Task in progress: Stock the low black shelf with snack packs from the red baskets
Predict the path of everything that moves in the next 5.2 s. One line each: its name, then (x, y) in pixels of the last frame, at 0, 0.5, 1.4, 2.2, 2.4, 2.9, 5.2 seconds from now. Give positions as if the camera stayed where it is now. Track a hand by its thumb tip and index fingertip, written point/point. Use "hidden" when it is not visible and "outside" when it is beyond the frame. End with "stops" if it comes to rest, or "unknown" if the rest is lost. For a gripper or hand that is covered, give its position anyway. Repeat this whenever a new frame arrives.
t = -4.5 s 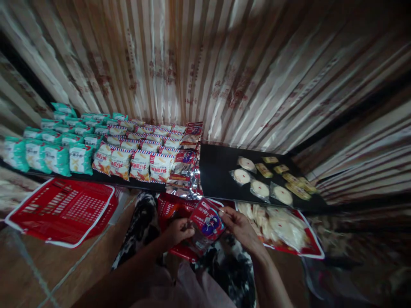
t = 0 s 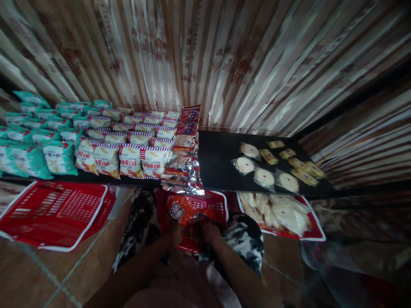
dark red and silver snack pouch: hidden (197, 227) (212, 220) (188, 158) (184, 154) (182, 151) (182, 149)
left hand: (186, 235)/(186, 237) (185, 231)/(189, 224) (197, 211)/(195, 218) (180, 175)/(178, 167) (179, 174)/(177, 166) (177, 171)/(175, 165) unknown
right hand: (205, 234)/(200, 232) (204, 219)/(199, 220) (223, 226)/(218, 226) (197, 150)/(198, 142) (196, 146)/(202, 134) (195, 145)/(191, 138) unknown

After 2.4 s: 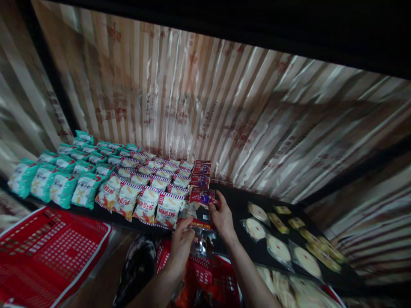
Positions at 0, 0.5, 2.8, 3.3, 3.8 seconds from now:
right hand: (210, 202)/(215, 191) (208, 200)/(204, 192) unknown

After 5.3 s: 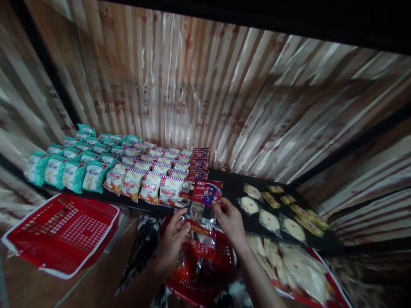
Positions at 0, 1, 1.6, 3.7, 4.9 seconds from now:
dark red and silver snack pouch: (204, 206) (195, 189) (193, 186) (194, 182) (194, 182)
dark red and silver snack pouch: hidden hidden hidden (203, 268) (212, 265)
left hand: (191, 223)/(186, 211) (182, 196)/(180, 198) (181, 201)/(177, 196) unknown
right hand: (214, 201)/(214, 208) (202, 176)/(204, 171) (200, 179)/(200, 176) (202, 282)/(206, 268) (245, 250)/(240, 243)

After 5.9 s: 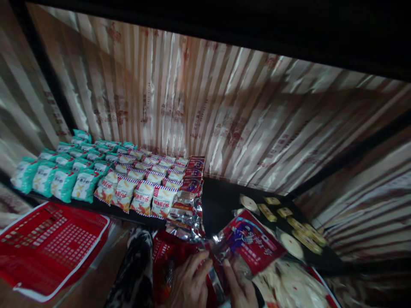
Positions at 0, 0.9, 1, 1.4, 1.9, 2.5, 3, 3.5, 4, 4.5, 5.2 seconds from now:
dark red and silver snack pouch: (187, 194) (187, 194) (187, 194) (193, 185) (193, 192) (192, 190) (192, 188) (189, 185) stops
dark red and silver snack pouch: hidden (222, 186) (223, 179) (222, 163) (210, 161) (199, 168) (196, 168) stops
left hand: (199, 278)/(214, 261) (202, 202)/(209, 194) (203, 196)/(209, 188) (197, 185)/(203, 180) (190, 192)/(196, 188) (193, 189)/(196, 187) (197, 192)/(195, 188) (190, 187)/(192, 187) (188, 185)/(190, 187) (191, 186)/(193, 188) (194, 187)/(196, 186)

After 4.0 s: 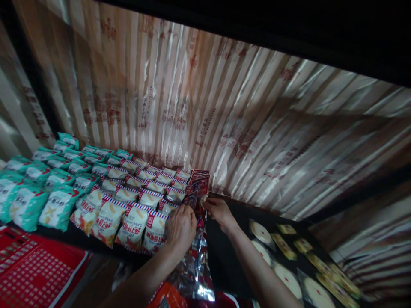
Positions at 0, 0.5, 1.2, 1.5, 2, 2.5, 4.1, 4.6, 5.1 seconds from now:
dark red and silver snack pouch: (191, 210) (191, 210) (191, 209) (191, 210) (185, 218) stops
orange snack stick packet: (168, 297) (168, 297) (168, 297) (168, 297) (168, 297) (168, 297) hidden hidden outside
left hand: (190, 214)/(193, 216) (194, 215)/(196, 217) (198, 217)/(201, 214) (199, 219)/(202, 213) (191, 234)/(198, 224) outside/(176, 299) unknown
right hand: (203, 204)/(202, 207) (201, 206)/(198, 207) (202, 202)/(199, 200) (204, 203)/(199, 202) (212, 215)/(208, 210) outside/(215, 305) unknown

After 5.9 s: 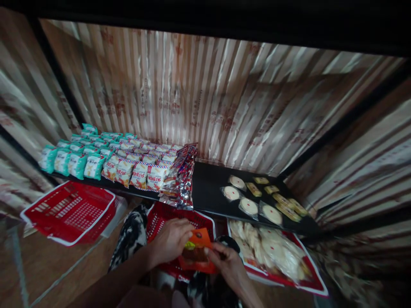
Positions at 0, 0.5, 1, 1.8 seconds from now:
orange snack stick packet: (196, 250) (207, 237) (224, 204) (211, 169)
left hand: (190, 230)/(195, 236) (209, 204)/(213, 207) (212, 210)/(215, 198) (212, 183)/(209, 175)
right hand: (205, 249)/(203, 251) (215, 241)/(209, 231) (229, 204)/(225, 204) (214, 167)/(214, 168)

